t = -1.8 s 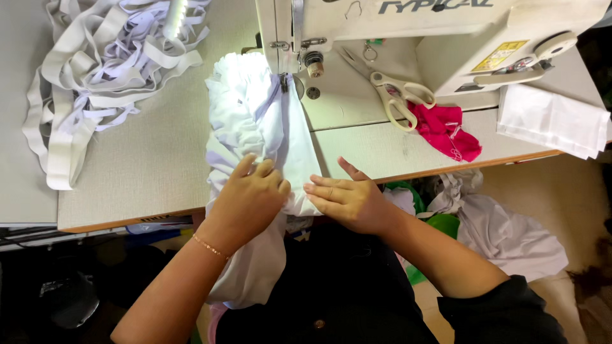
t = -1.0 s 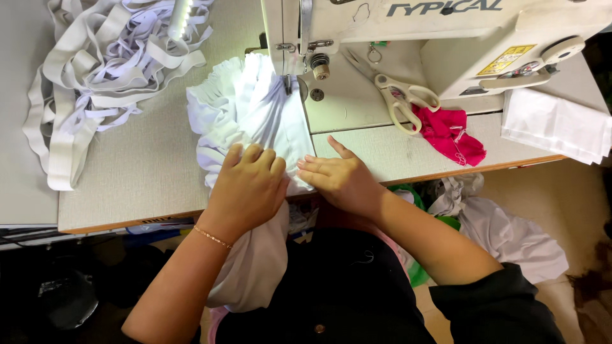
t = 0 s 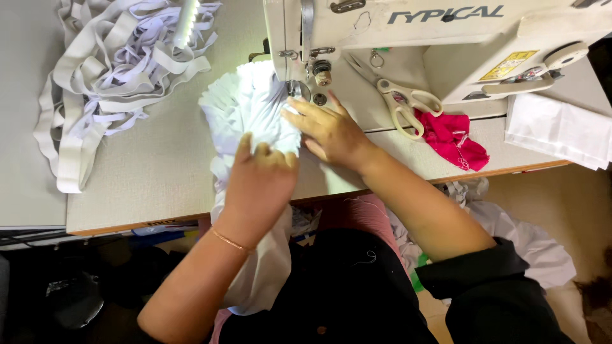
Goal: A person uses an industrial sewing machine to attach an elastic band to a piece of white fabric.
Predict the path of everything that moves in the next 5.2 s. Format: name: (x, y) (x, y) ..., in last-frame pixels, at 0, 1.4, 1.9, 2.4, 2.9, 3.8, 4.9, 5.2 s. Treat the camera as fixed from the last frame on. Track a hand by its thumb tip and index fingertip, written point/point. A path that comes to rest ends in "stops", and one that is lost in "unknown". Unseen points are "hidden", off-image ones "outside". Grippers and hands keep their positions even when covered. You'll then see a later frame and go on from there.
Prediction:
white garment with elastic waistband: (256, 158) (260, 160) (257, 162) (266, 168) (265, 175) (265, 171) (268, 181) (262, 180)
left hand: (282, 169)/(283, 174) (279, 177)/(283, 169) (271, 170)/(256, 160) (312, 188)/(331, 179) (280, 201)/(294, 179) (283, 202)/(281, 205) (291, 231)/(301, 205) (284, 225)/(302, 185)
right hand: (304, 139)/(284, 113) (310, 174)/(303, 170) (305, 142)/(298, 138) (314, 153)/(297, 151) (319, 208)/(314, 208) (311, 195)/(309, 196) (300, 238)/(304, 235) (296, 236)/(296, 231)

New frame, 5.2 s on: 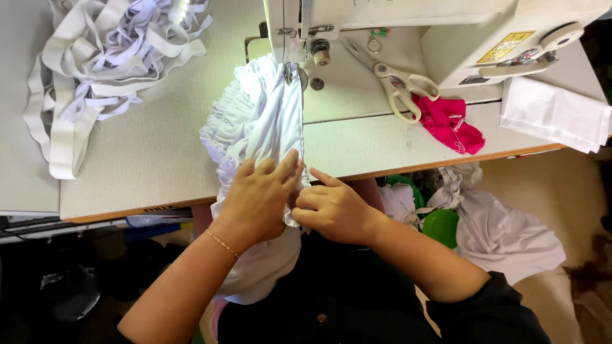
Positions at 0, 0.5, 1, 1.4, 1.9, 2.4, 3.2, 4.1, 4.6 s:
white garment with elastic waistband: (258, 162) (264, 164) (261, 155) (259, 148) (254, 149) (257, 147) (264, 158) (255, 155) (252, 156)
left hand: (282, 207)/(299, 167) (284, 211)/(298, 191) (282, 202)/(294, 165) (288, 186)/(292, 139) (291, 163)/(281, 118) (269, 151)/(257, 146) (277, 177)/(284, 177) (275, 176)/(290, 137) (275, 149)/(284, 107)
right hand: (293, 217)/(293, 213) (302, 233)/(302, 228) (304, 205)/(307, 204) (302, 173)/(301, 174) (298, 146)/(298, 145) (302, 124)/(292, 119) (311, 200)/(305, 195) (306, 176)/(301, 170) (303, 146)/(297, 142)

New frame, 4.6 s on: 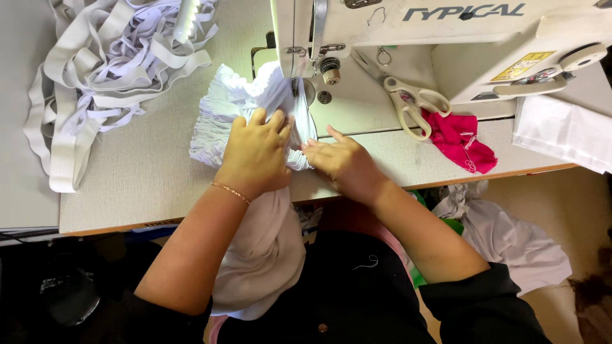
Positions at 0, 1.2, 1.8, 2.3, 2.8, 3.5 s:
white garment with elastic waistband: (256, 172) (256, 168) (256, 163) (257, 159) (259, 164) (255, 168)
left hand: (279, 164)/(290, 122) (280, 151)/(296, 107) (282, 102)/(283, 107) (302, 120)/(294, 62) (302, 123)/(301, 69) (302, 128)/(298, 73)
right hand: (308, 163)/(302, 158) (310, 144)/(298, 135) (344, 131)/(341, 109) (478, 120)/(482, 109) (472, 121)/(489, 104) (474, 126)/(480, 110)

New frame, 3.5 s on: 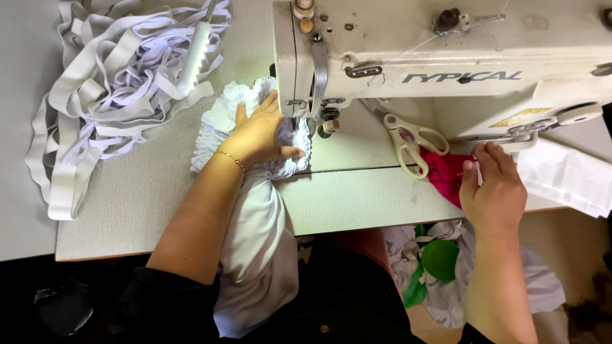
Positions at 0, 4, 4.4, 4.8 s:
left hand: (301, 158)/(300, 103) (285, 148)/(284, 135) (277, 152)/(275, 144) (277, 150)/(272, 147)

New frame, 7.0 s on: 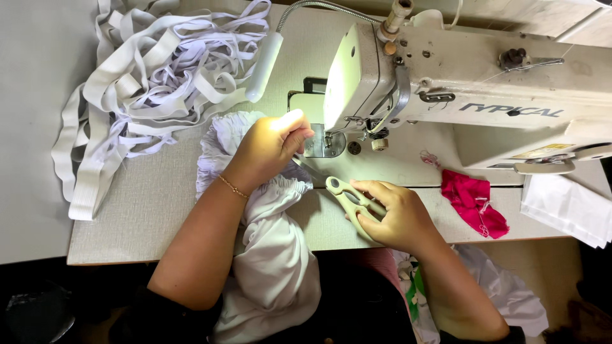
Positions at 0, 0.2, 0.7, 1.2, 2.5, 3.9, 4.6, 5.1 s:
white garment with elastic waistband: (266, 215) (267, 214) (268, 215) (270, 222) (272, 221) (298, 230) (292, 234) (288, 228)
cream-handled scissors: (344, 193) (342, 191) (362, 204) (370, 213) (334, 214) (424, 171) (413, 170) (387, 205)
left hand: (311, 131)/(305, 138) (313, 131)/(305, 140) (278, 162)/(290, 134) (277, 165)/(270, 181) (284, 174)/(270, 179) (306, 198)/(315, 193) (302, 183)/(294, 194) (299, 183)/(290, 191)
right hand: (360, 214)/(351, 184) (358, 213)/(350, 185) (376, 226)/(366, 200) (374, 230)/(363, 211) (337, 238)/(332, 217) (353, 158)/(348, 170) (429, 193)/(427, 161) (402, 231)/(384, 195)

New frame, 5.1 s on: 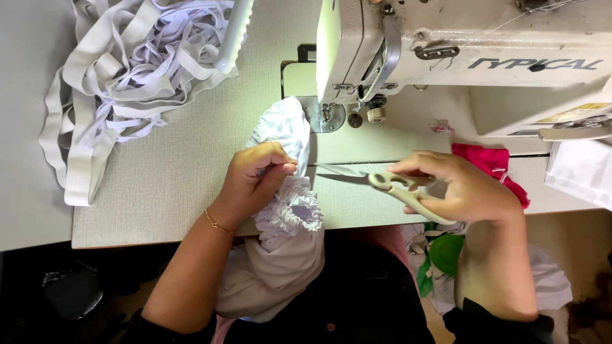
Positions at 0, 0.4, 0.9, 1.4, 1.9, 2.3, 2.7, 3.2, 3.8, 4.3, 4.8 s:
white garment with elastic waistband: (282, 212) (280, 213) (281, 213) (282, 213) (280, 214) (282, 211) (307, 201) (359, 209) (375, 227) (380, 209) (362, 184)
cream-handled scissors: (388, 184) (363, 183) (369, 185) (361, 187) (368, 173) (420, 124) (431, 126) (431, 126) (431, 126) (431, 126) hidden
left hand: (291, 165)/(283, 174) (292, 164)/(288, 175) (286, 160)/(288, 173) (284, 160)/(283, 173) (279, 156)/(286, 158) (285, 138)/(284, 161) (252, 134)/(252, 122) (332, 201)/(327, 187) (334, 224)/(324, 200) (317, 173)/(305, 179) (327, 137)/(307, 155)
right hand: (406, 211)/(386, 172) (382, 200)/(366, 177) (393, 202)/(376, 180) (387, 191)/(363, 179) (394, 183)/(372, 163) (436, 158)/(428, 127) (363, 166)/(347, 148) (435, 137)/(444, 117) (463, 189)/(457, 204) (466, 161)/(462, 170) (419, 142)/(429, 111)

